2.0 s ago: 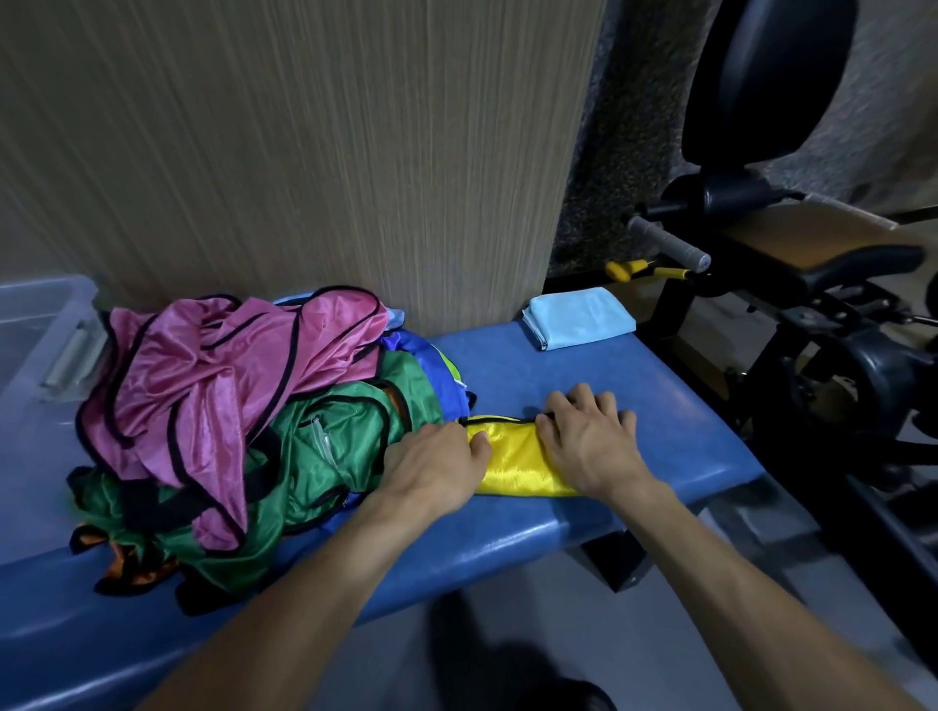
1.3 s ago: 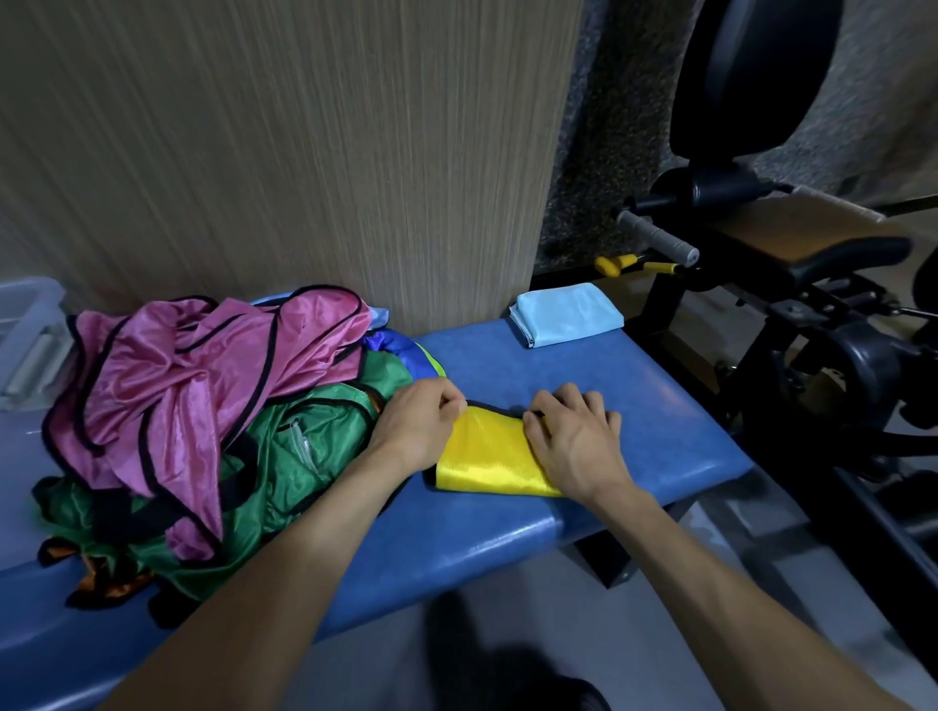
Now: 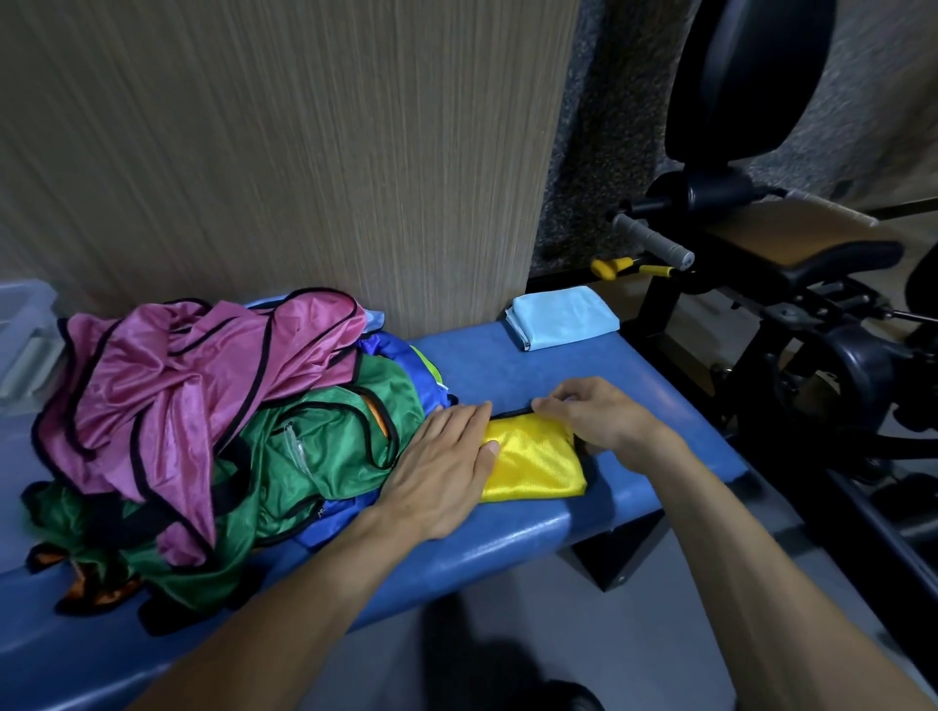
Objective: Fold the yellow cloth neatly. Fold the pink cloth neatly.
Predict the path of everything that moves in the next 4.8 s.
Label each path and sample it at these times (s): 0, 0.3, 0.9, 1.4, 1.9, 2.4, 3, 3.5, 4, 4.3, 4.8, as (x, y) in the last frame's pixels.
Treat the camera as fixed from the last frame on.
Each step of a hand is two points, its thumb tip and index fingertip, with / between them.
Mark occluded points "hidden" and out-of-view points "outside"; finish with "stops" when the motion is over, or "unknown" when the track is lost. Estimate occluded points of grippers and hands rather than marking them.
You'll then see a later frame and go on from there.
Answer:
yellow satin cloth with black trim: (519, 457) (520, 458) (527, 449) (575, 383) (566, 303) (561, 301) stops
pink satin vest with black trim: (183, 393) (183, 393) (183, 393) (183, 393) (183, 393) (183, 393) (183, 393) (215, 370) (282, 385) (350, 392) (377, 418)
left hand: (494, 441)/(485, 402) (493, 442)/(485, 404) (498, 435)/(489, 396) (524, 362)/(531, 376) (513, 285)/(510, 281) (553, 308)/(538, 288) (256, 402)/(242, 378) (172, 434)/(169, 418) (197, 440)/(231, 420) (266, 443)/(253, 365) (198, 514)/(225, 425)
right hand: (530, 396)/(544, 415) (536, 403)/(555, 419) (546, 399)/(562, 398) (606, 330)/(609, 325) (592, 265)/(597, 270) (579, 279)/(583, 284) (332, 404)/(336, 410) (266, 431)/(266, 417) (321, 385)/(303, 401) (404, 359)/(375, 375) (432, 392)/(434, 386)

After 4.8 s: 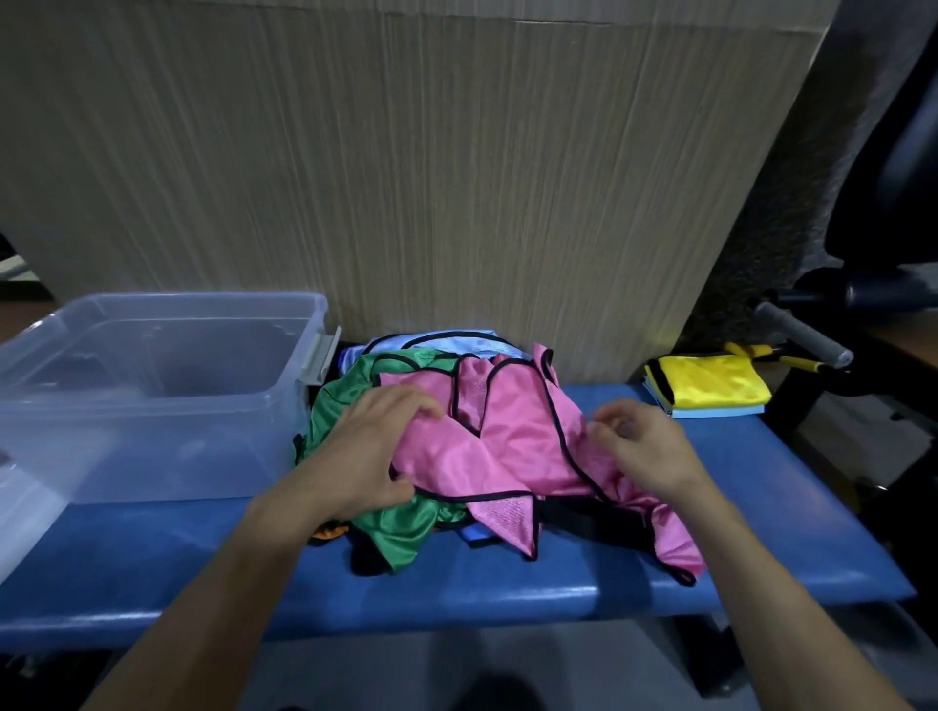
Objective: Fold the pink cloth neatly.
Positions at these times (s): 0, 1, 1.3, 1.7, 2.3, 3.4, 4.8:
pink satin vest with black trim: (525, 447) (560, 464) (552, 472) (539, 481) (527, 483) (567, 517) (489, 440)
left hand: (409, 485)/(441, 422) (554, 506)/(551, 496) (547, 532)/(571, 506) (470, 434)/(502, 404) (505, 416)/(513, 410) (511, 497)/(526, 499) outside
right hand: (591, 433)/(592, 428) (611, 399)/(604, 404) (609, 467)/(591, 466) (654, 476)/(604, 488) (537, 458)/(545, 387) (581, 463)/(555, 481) unknown

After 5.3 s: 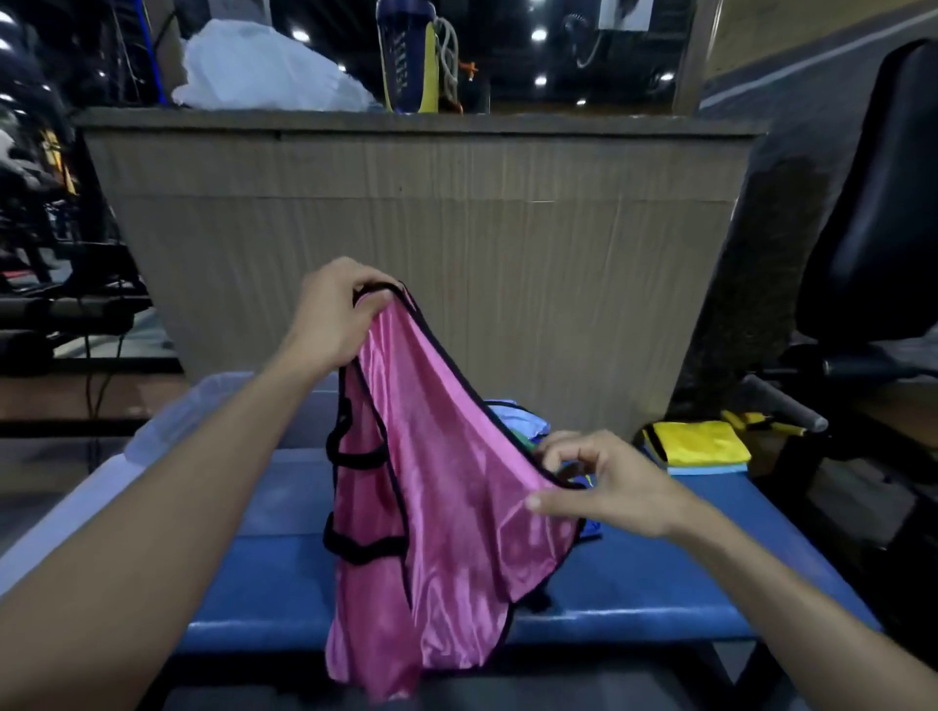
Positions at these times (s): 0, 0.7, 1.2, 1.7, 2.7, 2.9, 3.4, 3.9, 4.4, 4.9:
pink satin vest with black trim: (432, 506) (436, 527) (452, 528) (455, 530) (477, 533) (456, 520) (537, 533) (543, 529) (501, 530) (505, 534)
left hand: (385, 293)/(399, 285) (438, 349)/(463, 343) (454, 357)/(447, 347) (460, 369)/(452, 358) (406, 335)/(399, 330) (392, 311)/(380, 311) (390, 389)/(385, 384) (388, 379)/(377, 373) (365, 354)/(362, 342) (372, 379)/(364, 370)
right hand: (524, 507)/(568, 495) (465, 379)/(483, 363) (473, 380)/(468, 390) (477, 390)/(499, 405) (563, 442)/(591, 451) (583, 462)/(635, 469) (646, 356)/(658, 366) (670, 348)/(683, 347) (654, 391)/(666, 386) (666, 385)/(671, 381)

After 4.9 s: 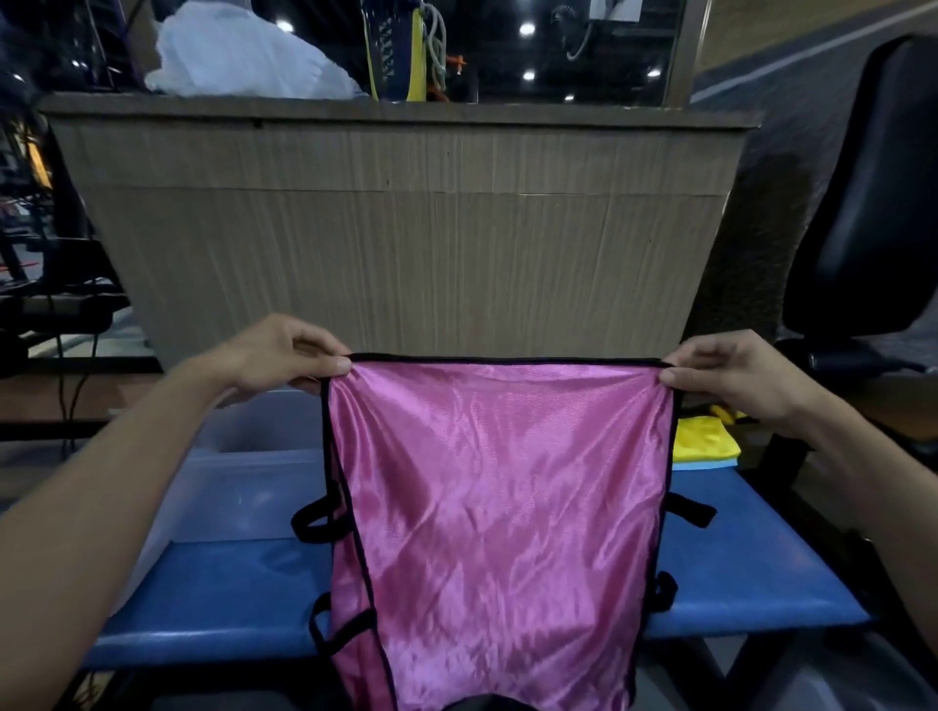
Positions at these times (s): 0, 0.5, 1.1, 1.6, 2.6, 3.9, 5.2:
pink satin vest with black trim: (498, 535) (499, 537) (490, 578) (483, 584) (488, 569) (474, 535) (505, 574)
left hand: (360, 377)/(351, 369) (347, 379)/(347, 375) (481, 395)/(488, 398) (452, 435)/(470, 439) (423, 507)/(419, 498) (329, 356)/(334, 376) (450, 373)/(470, 394)
right hand: (660, 381)/(665, 377) (682, 395)/(672, 389) (498, 398)/(499, 399) (514, 406)/(525, 407) (539, 387)/(550, 389) (653, 371)/(660, 382) (522, 396)/(517, 399)

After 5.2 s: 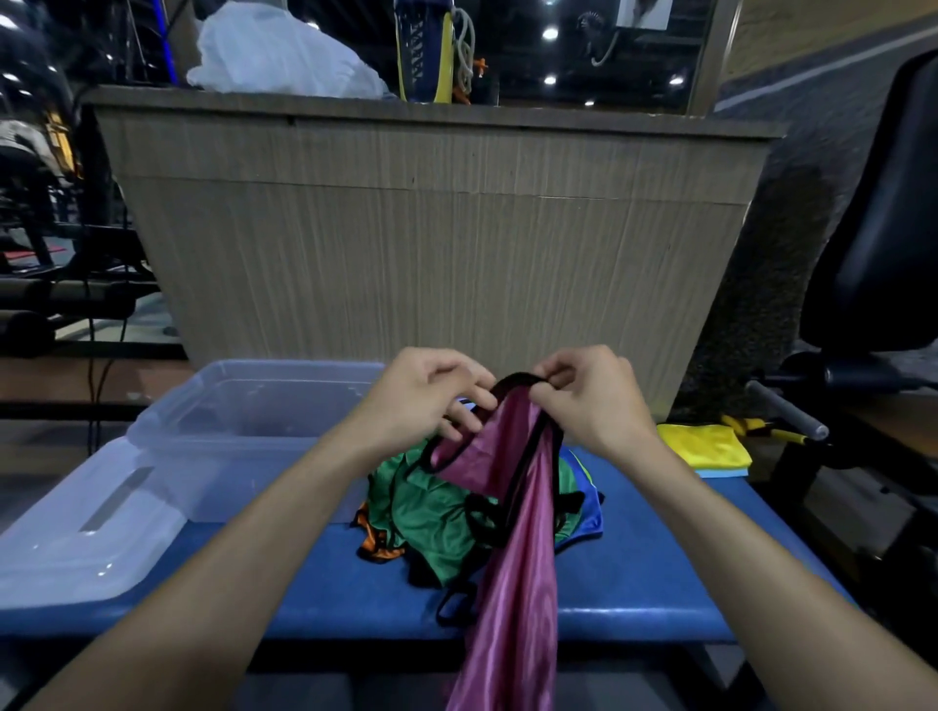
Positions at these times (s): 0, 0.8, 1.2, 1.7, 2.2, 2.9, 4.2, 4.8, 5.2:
pink satin vest with black trim: (516, 564) (534, 545) (487, 553) (509, 550) (528, 527) (839, 499) (549, 497) (547, 480) (564, 472)
left hand: (470, 367)/(489, 388) (475, 406)/(456, 405) (516, 295)/(493, 310) (427, 396)/(417, 379) (547, 299)/(542, 296) (731, 314)/(749, 324) (538, 478)/(548, 467) (755, 502)/(769, 499) (747, 471)/(722, 475)
right hand: (538, 393)/(534, 396) (603, 375)/(593, 368) (611, 359)/(590, 363) (581, 379)/(575, 382) (646, 362)/(646, 373) (795, 283)/(797, 288) (727, 490)/(730, 478) (743, 513)/(755, 528) (750, 519)/(763, 526)

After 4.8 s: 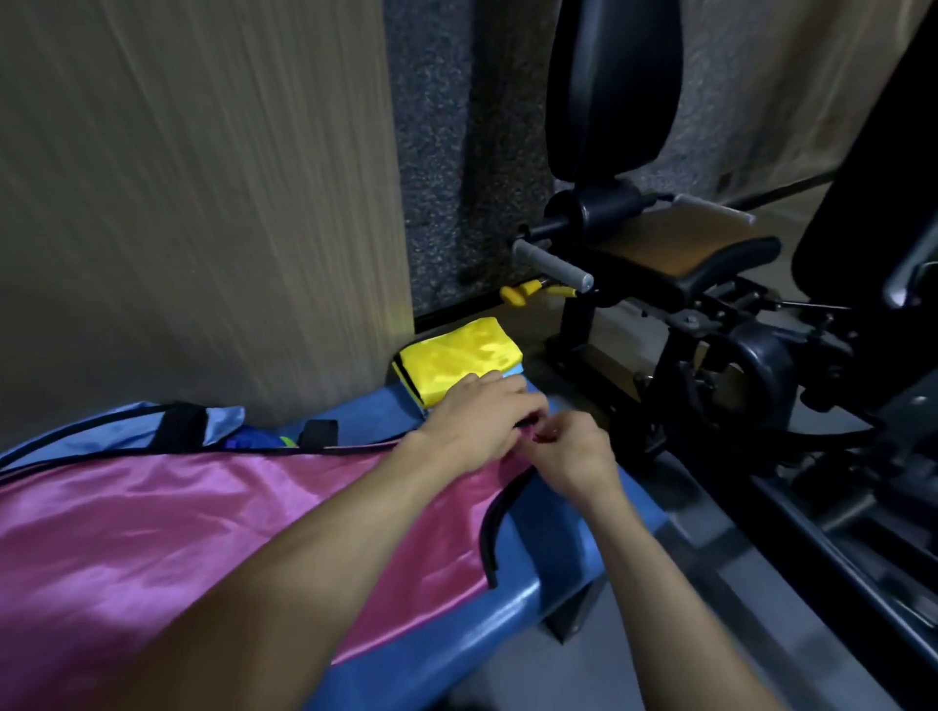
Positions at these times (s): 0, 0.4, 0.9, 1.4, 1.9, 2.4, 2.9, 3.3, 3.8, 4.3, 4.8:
pink satin vest with black trim: (220, 535) (240, 515) (247, 498) (257, 499) (244, 504) (247, 503) (239, 505) (237, 497) (240, 501) (226, 503) (261, 501)
left hand: (527, 422)/(542, 410) (511, 383)/(482, 404) (516, 351)/(516, 374) (525, 382)/(515, 395) (503, 377)/(501, 387) (524, 419)/(521, 426) (519, 427)/(504, 419) (513, 409)/(526, 390) (529, 395)/(518, 399) (495, 393)/(515, 384) (508, 380)/(524, 364)
right hand: (518, 439)/(534, 455) (526, 444)/(542, 447) (530, 423)/(548, 453) (539, 426)/(524, 434) (543, 451)/(544, 434) (550, 433)/(543, 432) (557, 440)/(542, 436) (560, 446)/(544, 435) (560, 419)/(548, 420) (553, 440)/(533, 422) (538, 412)/(541, 417)

